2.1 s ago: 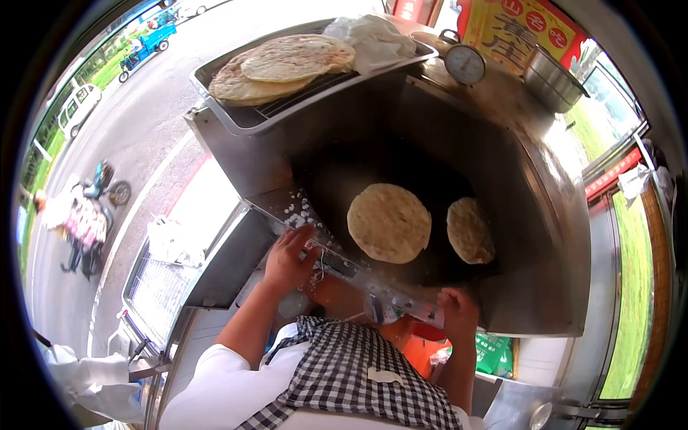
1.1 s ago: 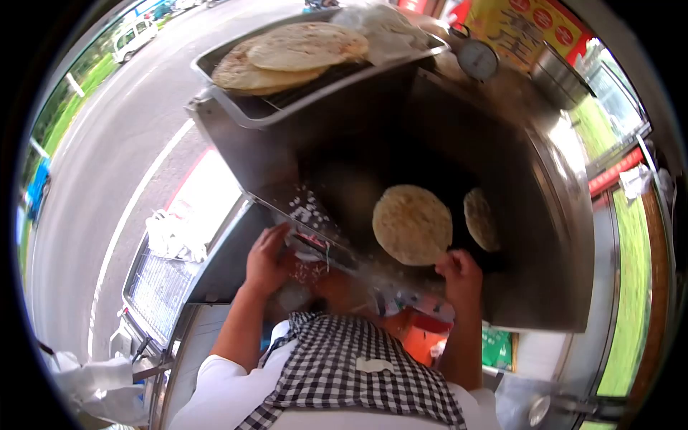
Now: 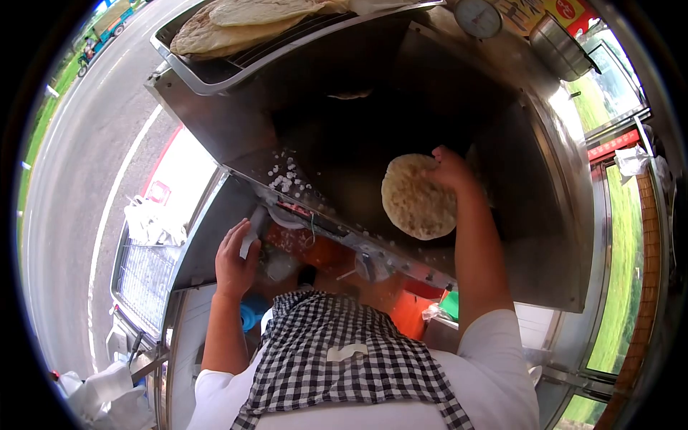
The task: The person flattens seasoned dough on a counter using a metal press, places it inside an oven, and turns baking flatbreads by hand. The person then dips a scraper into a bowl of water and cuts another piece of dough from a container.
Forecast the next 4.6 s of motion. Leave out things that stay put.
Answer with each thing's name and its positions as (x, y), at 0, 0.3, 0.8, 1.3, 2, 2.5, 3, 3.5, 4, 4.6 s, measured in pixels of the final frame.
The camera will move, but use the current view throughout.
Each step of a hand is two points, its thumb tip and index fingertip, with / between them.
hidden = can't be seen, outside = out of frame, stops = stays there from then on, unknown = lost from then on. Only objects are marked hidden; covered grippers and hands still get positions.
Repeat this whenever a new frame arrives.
round flatbread: (420, 196) (425, 197) (432, 198) (444, 179) (454, 198) (459, 197) (488, 201) (499, 198) stops
round flatbread: (349, 95) (349, 95) (349, 95) (349, 95) (349, 95) (349, 95) (349, 95) (349, 95) (349, 95) (342, 121)
left hand: (255, 242)/(248, 224) (261, 242)/(254, 223) (261, 241)/(254, 222) (279, 231)/(275, 211) (406, 215)/(418, 190) (464, 223)/(475, 202) (490, 227)/(491, 214) (470, 242)/(480, 222) (362, 184)/(364, 159) (362, 134)/(351, 117)
right hand: (425, 172)/(434, 153) (427, 177)/(434, 158) (437, 177)/(438, 167) (461, 172)/(468, 163) (465, 260)/(467, 258) (470, 310)/(471, 309) (463, 310)/(466, 307) (453, 303)/(458, 301) (446, 284)/(446, 281) (448, 296)/(451, 293)

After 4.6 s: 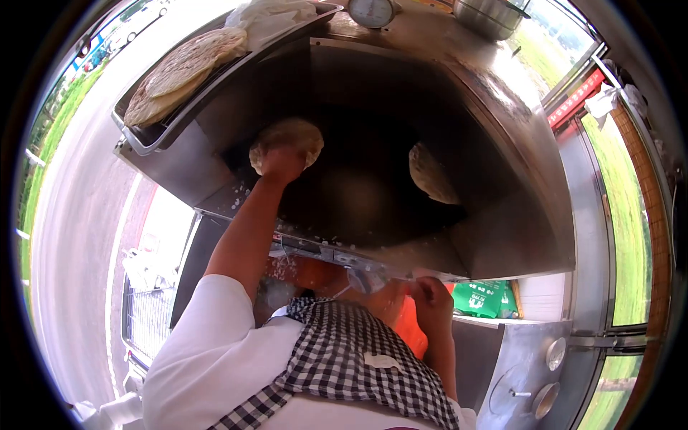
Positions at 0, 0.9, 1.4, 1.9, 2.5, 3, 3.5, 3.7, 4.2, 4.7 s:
round flatbread: (286, 146) (389, 194) (412, 196) (430, 181) stops
left hand: (303, 153)/(292, 140) (387, 210)/(394, 200) (394, 213)/(401, 206) (352, 200)/(357, 199) (394, 249)/(400, 239) (407, 241)/(410, 239) (415, 239)/(419, 236) (418, 236)/(421, 233) (433, 232)/(435, 231) (474, 274)/(477, 262)
right hand: (414, 286)/(418, 283) (416, 301)/(419, 297) (421, 301)/(426, 296) (423, 293)/(425, 289) (425, 293)/(428, 289) (440, 305)/(443, 298) (445, 304)/(448, 299) (447, 305)/(450, 300) (450, 306)/(453, 301) (442, 300)/(446, 298)

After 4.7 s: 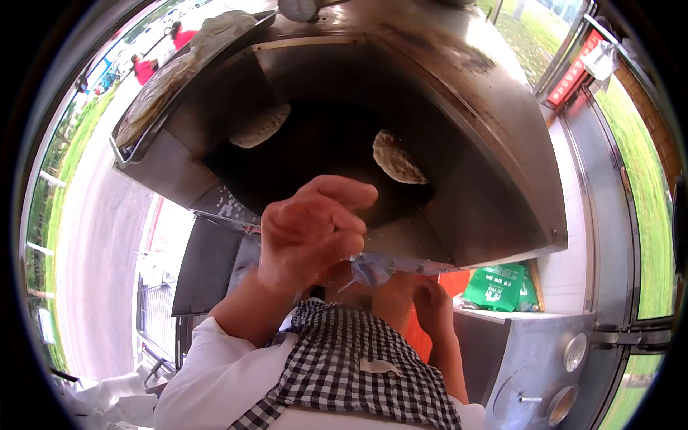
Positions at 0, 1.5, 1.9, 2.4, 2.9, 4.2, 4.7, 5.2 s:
left hand: (354, 244)/(355, 229) (203, 211)/(209, 205) (219, 220)/(220, 212) (235, 225)/(238, 219) (256, 239)/(259, 233) (333, 303)/(334, 289) (312, 281)/(313, 268) (287, 271)/(290, 259)
right hand: (413, 289)/(418, 288) (332, 269)/(337, 265) (330, 267)/(333, 265) (372, 267)/(371, 257) (297, 420)/(312, 337) outside/(458, 355) (443, 371)/(443, 334) (408, 345)/(405, 322)

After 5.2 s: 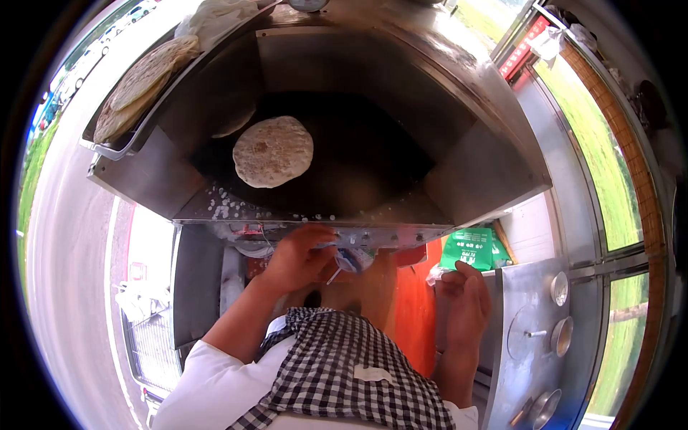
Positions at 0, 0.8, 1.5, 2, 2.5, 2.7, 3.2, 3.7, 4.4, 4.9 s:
left hand: (332, 250)/(332, 237) (396, 291)/(402, 286) (470, 376)/(477, 371) (479, 382)/(487, 379) (484, 381)/(489, 379) (488, 386)/(493, 386) (496, 425)/(501, 422) (503, 429)/(507, 426) (537, 403)/(540, 400) (533, 409)/(536, 404)
right hand: (473, 277)/(459, 264) (486, 363)/(479, 352) (501, 420)/(499, 414) outside outside outside outside outside (522, 428)/(521, 429) (527, 423)/(527, 422)

